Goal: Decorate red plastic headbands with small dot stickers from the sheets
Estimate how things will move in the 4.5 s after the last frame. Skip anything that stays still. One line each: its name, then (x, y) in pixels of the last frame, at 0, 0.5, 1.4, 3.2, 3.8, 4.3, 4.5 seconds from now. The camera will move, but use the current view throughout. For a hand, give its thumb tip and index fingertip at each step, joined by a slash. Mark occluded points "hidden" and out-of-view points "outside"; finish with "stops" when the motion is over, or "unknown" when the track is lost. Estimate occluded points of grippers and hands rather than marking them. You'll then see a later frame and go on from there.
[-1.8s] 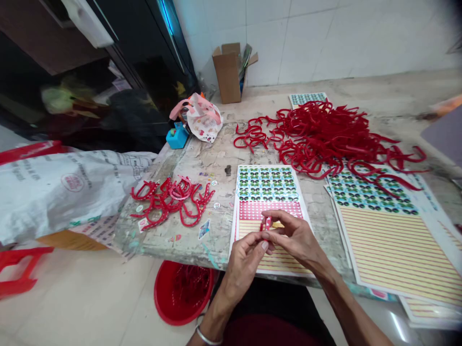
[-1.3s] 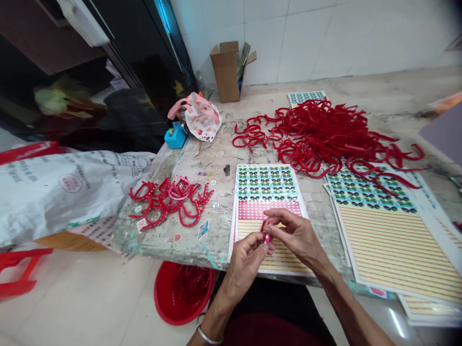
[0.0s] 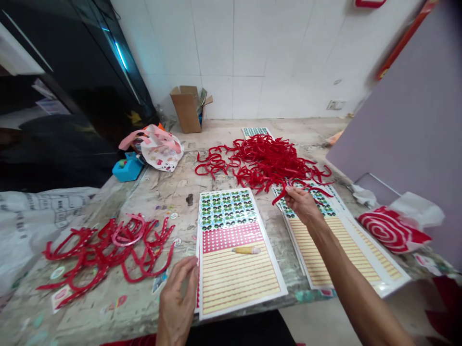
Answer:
red plastic headband: (289, 190) (229, 231) (204, 233) (203, 233) (207, 227) stops
yellow craft knife: (246, 250) (246, 250) (226, 244) hidden (243, 243) hidden hidden
left hand: (199, 272)/(200, 263) (229, 260)/(232, 258) (201, 255)/(203, 251) (203, 253)/(207, 254) (199, 259)/(207, 254) (205, 257)/(209, 251) (206, 259)/(210, 254)
right hand: (286, 189)/(282, 195) (239, 232)/(238, 237) (230, 246)/(222, 247) unknown

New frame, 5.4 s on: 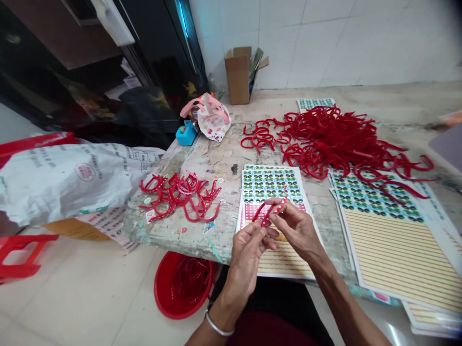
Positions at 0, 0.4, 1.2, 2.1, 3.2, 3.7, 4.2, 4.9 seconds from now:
red plastic headband: (265, 209) (265, 210) (266, 210) (268, 212) (272, 217) (275, 221) (276, 218) (277, 215)
red polka-dot sticker strip: (276, 208) (278, 208) (281, 205) (288, 201) (296, 202) (296, 205) (299, 223) (298, 247)
left hand: (267, 227)/(272, 231) (266, 227)/(272, 230) (266, 223)/(272, 229) (267, 223)/(271, 233) (276, 224)/(282, 234) (275, 229)/(281, 236) (278, 237)/(286, 242) (278, 233)/(284, 240)
right hand: (273, 215)/(267, 207) (272, 216)/(268, 213) (272, 215)/(268, 209) (271, 217)/(270, 207) (277, 219)/(274, 212) (280, 214)/(276, 209) (285, 214)/(279, 207) (292, 227)/(286, 215)

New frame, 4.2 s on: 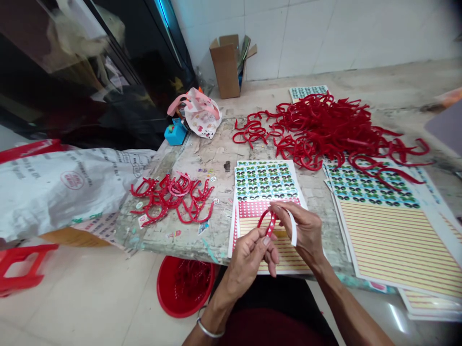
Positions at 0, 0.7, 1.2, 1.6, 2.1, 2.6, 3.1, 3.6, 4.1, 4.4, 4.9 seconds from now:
red plastic headband: (268, 217) (267, 214) (268, 214) (269, 220) (270, 225) (267, 228) (270, 228) (272, 222) (270, 227) (271, 230) (268, 240)
red polka-dot sticker strip: (291, 221) (290, 246) (294, 247) (286, 222) (284, 213) (293, 228) (277, 213) (275, 217) (271, 226) (272, 230) (269, 240)
left hand: (269, 237)/(278, 242) (269, 232)/(276, 239) (267, 233)/(275, 240) (265, 237)/(273, 245) (269, 243)/(276, 250) (274, 238)/(280, 242) (274, 246)/(281, 249) (270, 245)/(279, 248) (269, 249)/(275, 247) (269, 248)/(276, 251) (271, 247)/(276, 250)
right hand: (276, 212)/(270, 205) (284, 226)/(276, 215) (284, 226)/(278, 213) (280, 213)/(274, 204) (277, 215)/(272, 215) (272, 227)/(267, 214) (274, 223)/(271, 207) (270, 235)/(269, 211) (266, 241)/(265, 212) (265, 238)/(264, 218) (273, 226)/(265, 219)

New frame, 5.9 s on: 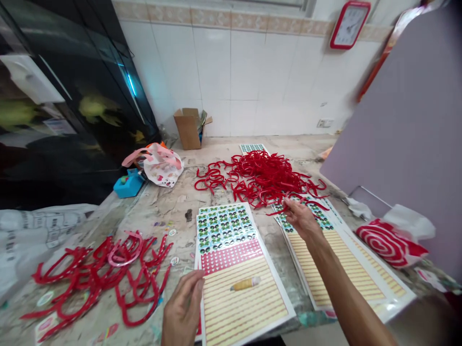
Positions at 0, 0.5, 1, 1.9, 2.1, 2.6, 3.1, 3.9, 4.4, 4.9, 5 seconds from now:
red plastic headband: (287, 206) (247, 236) (236, 255) (209, 257) (194, 257) (196, 253) (196, 252) (198, 250) (202, 250) (217, 242) (215, 240)
yellow craft knife: (245, 284) (245, 284) (245, 284) (245, 284) (239, 289) (223, 266) (227, 258) (233, 245) (236, 251) (240, 260) (242, 255)
red polka-dot sticker strip: hidden hidden hidden hidden hidden hidden (231, 267) (230, 258) (276, 265) (226, 271) (227, 268)
left hand: (202, 286)/(204, 278) (225, 262)/(232, 259) (213, 258)/(218, 265) (201, 272)/(201, 277) (192, 274)/(193, 278) (205, 272)/(206, 278) (203, 271)/(206, 275) (202, 271)/(205, 276) (206, 269)/(209, 273) (217, 267)/(223, 271) (216, 265)/(223, 269)
right hand: (284, 201)/(283, 206) (255, 235)/(255, 242) (244, 262)/(244, 267) (240, 268)/(234, 258) (241, 288)/(240, 291) (226, 267)/(222, 271) (213, 268)/(213, 270) (229, 247)/(232, 247) (269, 233)/(271, 231) (233, 265)/(237, 263) (234, 261)/(241, 255)

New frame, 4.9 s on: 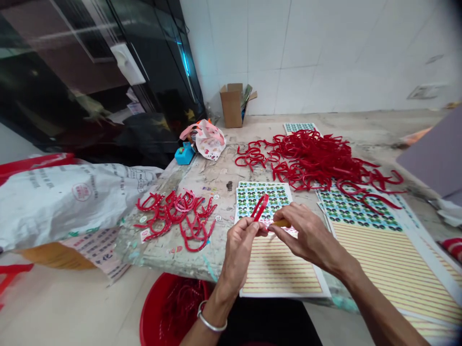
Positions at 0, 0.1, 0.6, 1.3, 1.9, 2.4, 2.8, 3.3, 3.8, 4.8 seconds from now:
red plastic headband: (261, 205) (259, 202) (255, 194) (257, 215) (259, 220) (261, 219) (263, 220) (265, 222) (262, 223) (262, 224)
yellow craft knife: (282, 223) (284, 220) (268, 247) (276, 248) stops
red polka-dot sticker strip: (267, 230) (268, 227) (264, 217) (276, 213) (270, 217) (270, 217) (272, 218) (274, 217) (272, 218) (280, 214)
left hand: (259, 224)/(265, 228) (259, 222)/(264, 227) (255, 215)/(260, 216) (258, 232)/(264, 235) (264, 236)/(268, 238) (264, 236)/(269, 238) (266, 237)/(271, 239) (266, 236)/(273, 236) (262, 234)/(268, 240) (262, 237)/(270, 241)
right hand: (274, 227)/(278, 226) (274, 224)/(281, 221) (269, 246)/(267, 243) (275, 221)/(278, 226) (267, 223)/(271, 229) (267, 224)/(270, 228) (269, 225)/(271, 229) (270, 226)/(272, 231) (266, 228)/(267, 230) (271, 221)/(270, 223)

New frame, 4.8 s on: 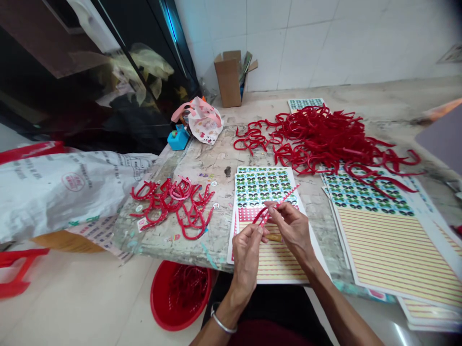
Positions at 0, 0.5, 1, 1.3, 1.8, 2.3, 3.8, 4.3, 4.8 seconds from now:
red plastic headband: (261, 213) (265, 216) (268, 221) (267, 223) (269, 227) stops
red polka-dot sticker strip: (282, 202) (284, 201) (283, 203) (282, 202) (280, 204) (283, 209) (284, 221) (280, 217) (278, 222)
left hand: (261, 227)/(270, 231) (265, 228)/(272, 235) (271, 231)/(277, 237) (269, 233)/(276, 239) (268, 238)/(275, 245) (271, 239)/(278, 243) (278, 243)/(278, 251) (271, 244)/(275, 253) (272, 237)/(277, 244)
right hand: (272, 210)/(270, 212) (271, 214)/(270, 212) (273, 214)/(271, 216) (272, 214)/(268, 214) (270, 219)/(267, 220) (272, 223)/(268, 226) (281, 225)/(274, 225) (274, 222)/(268, 227) (275, 226)/(268, 228)

